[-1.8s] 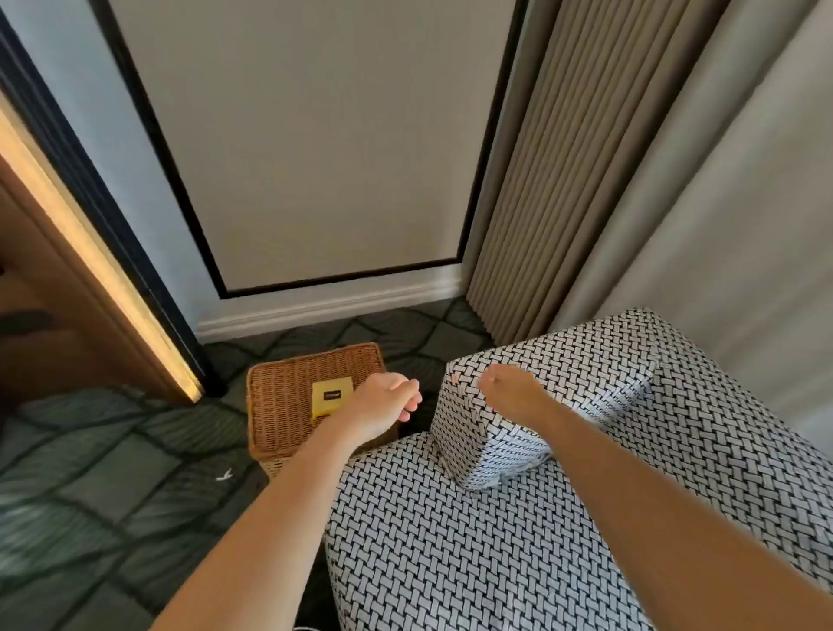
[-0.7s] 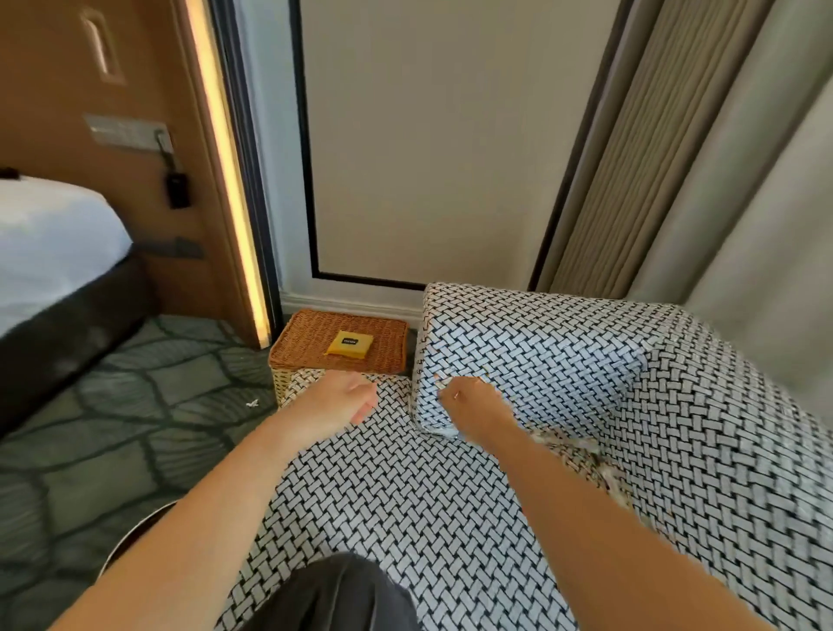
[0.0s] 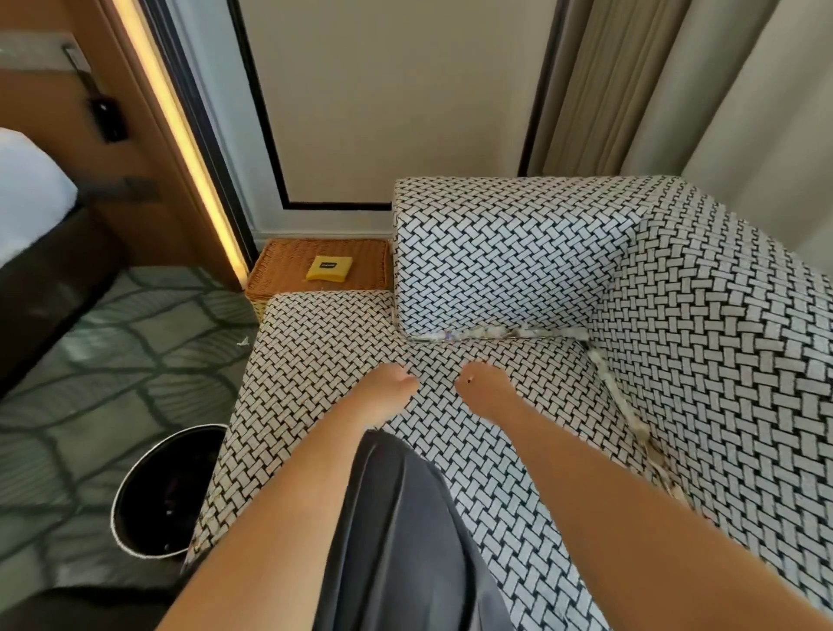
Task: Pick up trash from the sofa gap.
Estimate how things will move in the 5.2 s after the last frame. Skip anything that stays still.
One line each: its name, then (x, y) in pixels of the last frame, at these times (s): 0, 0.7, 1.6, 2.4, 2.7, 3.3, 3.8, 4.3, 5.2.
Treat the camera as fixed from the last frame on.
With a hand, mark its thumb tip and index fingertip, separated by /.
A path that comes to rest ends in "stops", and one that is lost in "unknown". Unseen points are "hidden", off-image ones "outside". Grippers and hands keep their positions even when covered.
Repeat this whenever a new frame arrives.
left hand: (418, 378)/(413, 389) (410, 377)/(406, 342) (418, 342)/(422, 333) (420, 337)/(420, 341) (423, 337)/(421, 336) (417, 330)/(415, 332) (408, 349)/(413, 355) (356, 351)/(355, 362) (298, 279)/(298, 295)
right hand: (458, 379)/(461, 384) (446, 354)/(453, 345) (444, 342)/(449, 335) (440, 339)/(445, 337) (448, 333)/(448, 338) (451, 331)/(450, 337) (425, 349)/(421, 362) (366, 345)/(361, 362) (335, 279)/(348, 275)

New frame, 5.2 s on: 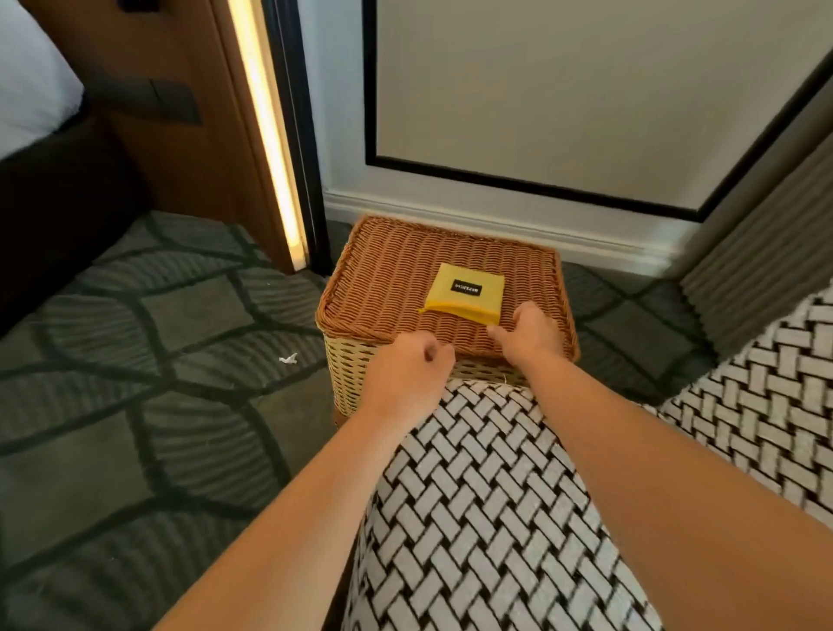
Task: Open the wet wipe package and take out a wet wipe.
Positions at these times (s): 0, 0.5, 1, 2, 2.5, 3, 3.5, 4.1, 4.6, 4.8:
yellow zip pouch: (465, 294) (464, 295) (476, 349) hidden hidden hidden hidden outside outside outside
left hand: (448, 339)/(443, 372) (460, 350)/(445, 373) (476, 459)/(417, 381) unknown
right hand: (489, 324)/(510, 318) (502, 312)/(506, 313) (545, 337)/(545, 367) unknown

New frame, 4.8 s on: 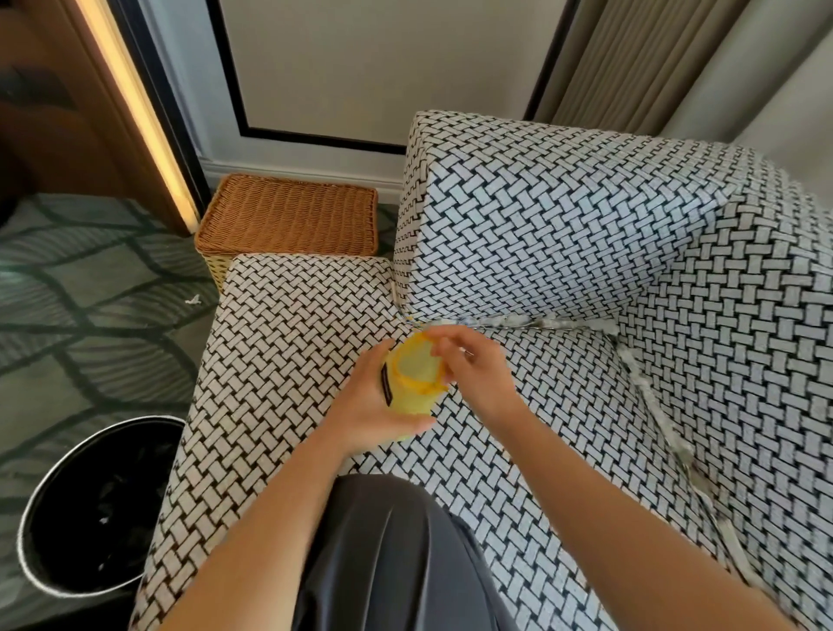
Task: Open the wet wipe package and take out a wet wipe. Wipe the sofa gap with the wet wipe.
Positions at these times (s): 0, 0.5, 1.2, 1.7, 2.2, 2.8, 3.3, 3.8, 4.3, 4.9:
right hand: (444, 341)/(426, 334) (473, 333)/(484, 323) (466, 320)/(489, 321) (437, 346)/(432, 349) (431, 350)/(423, 348) (497, 326)/(497, 320) (479, 326)/(494, 321) (478, 321)/(488, 318) (479, 324)/(482, 318) (478, 327)/(476, 321)

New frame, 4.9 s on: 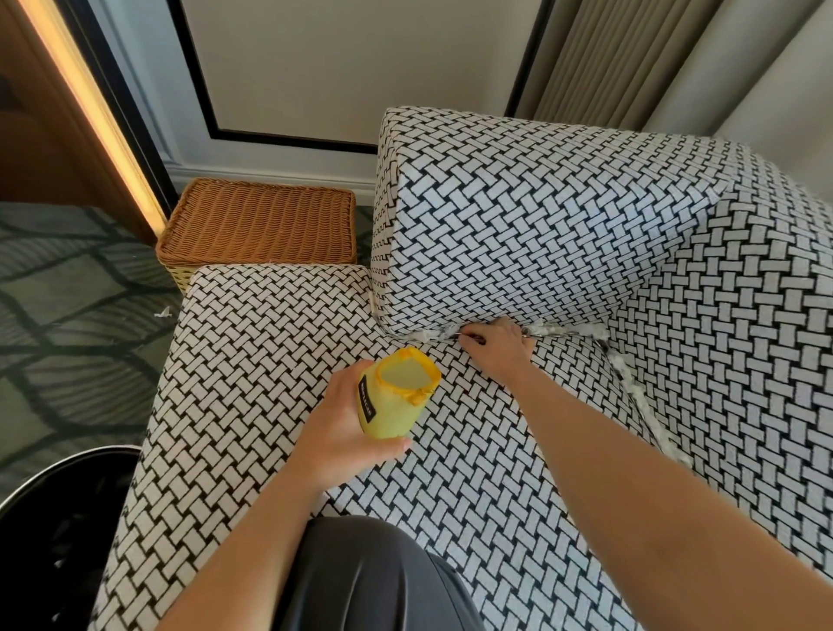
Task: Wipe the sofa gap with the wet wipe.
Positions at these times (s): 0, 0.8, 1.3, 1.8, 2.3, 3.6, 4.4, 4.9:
yellow zip pouch: (396, 394) (392, 409) (397, 399) (397, 397) (395, 395) (453, 423) (437, 406) (445, 391)
left hand: (409, 444)/(387, 368) (414, 467)/(385, 371) (412, 454)/(385, 370) (413, 451)/(390, 370) (411, 448)/(386, 367) (477, 393)/(433, 374) (444, 362)/(420, 359) (436, 345)/(403, 348)
right hand: (462, 336)/(461, 330) (408, 376)/(398, 386) (484, 352)/(491, 333) (469, 334)/(496, 334) (477, 334)/(491, 334) (487, 389)/(475, 393) (498, 354)/(518, 343) (498, 329)/(519, 329)

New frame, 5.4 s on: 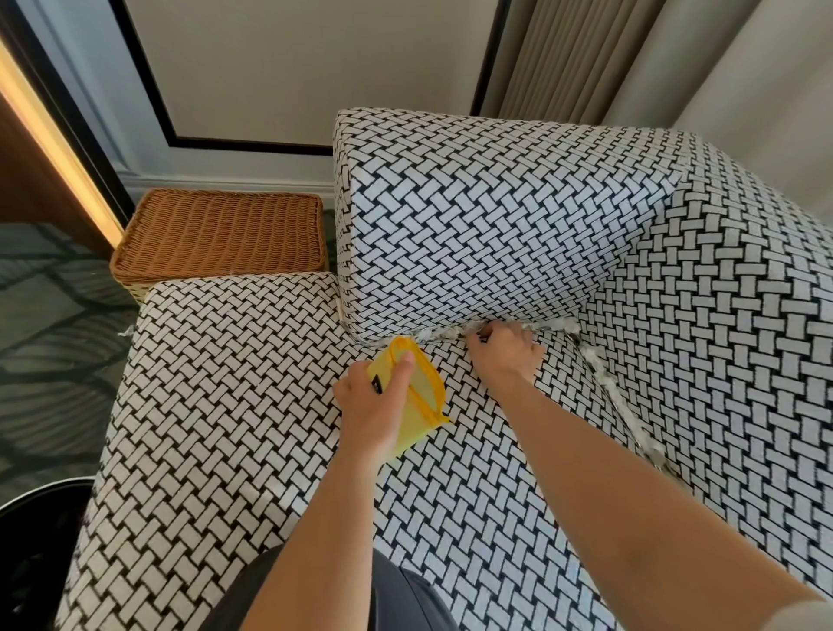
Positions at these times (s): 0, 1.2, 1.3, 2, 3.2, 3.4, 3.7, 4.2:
yellow zip pouch: (415, 397) (432, 443) (436, 441) (427, 417) (426, 411) (427, 413) (432, 421) (441, 432)
small silver coin: hidden hidden hidden hidden hidden (512, 348) (510, 380) hidden
left hand: (405, 353)/(373, 356) (435, 377)/(413, 398) (437, 375)/(415, 395) (420, 354)/(415, 374) (419, 356)/(418, 370) (422, 355)/(420, 373) (431, 360)/(426, 384) (443, 369)/(446, 403)
right hand: (473, 327)/(490, 330) (472, 408)/(453, 406) (493, 401)/(475, 379) (491, 348)/(510, 339) (496, 330)/(499, 334) (512, 345)/(514, 359) (513, 377)/(504, 387) (482, 383)/(472, 400)

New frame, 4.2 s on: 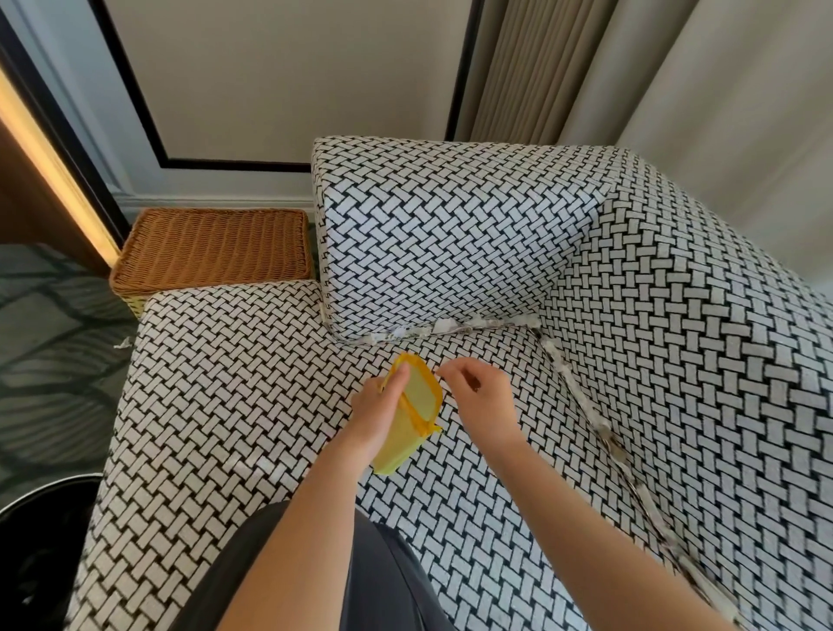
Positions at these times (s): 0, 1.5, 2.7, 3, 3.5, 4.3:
yellow zip pouch: (410, 412) (417, 395) (427, 396) stops
left hand: (408, 356)/(415, 389) (419, 350)/(404, 364) (424, 354)/(416, 362) (425, 352)/(417, 355) (423, 351)/(414, 355) (430, 352)/(419, 355)
right hand: (443, 368)/(434, 382) (493, 321)/(492, 327) (492, 361)/(494, 353) (491, 332)/(507, 327) (488, 324)/(505, 331) (499, 329)/(500, 342)

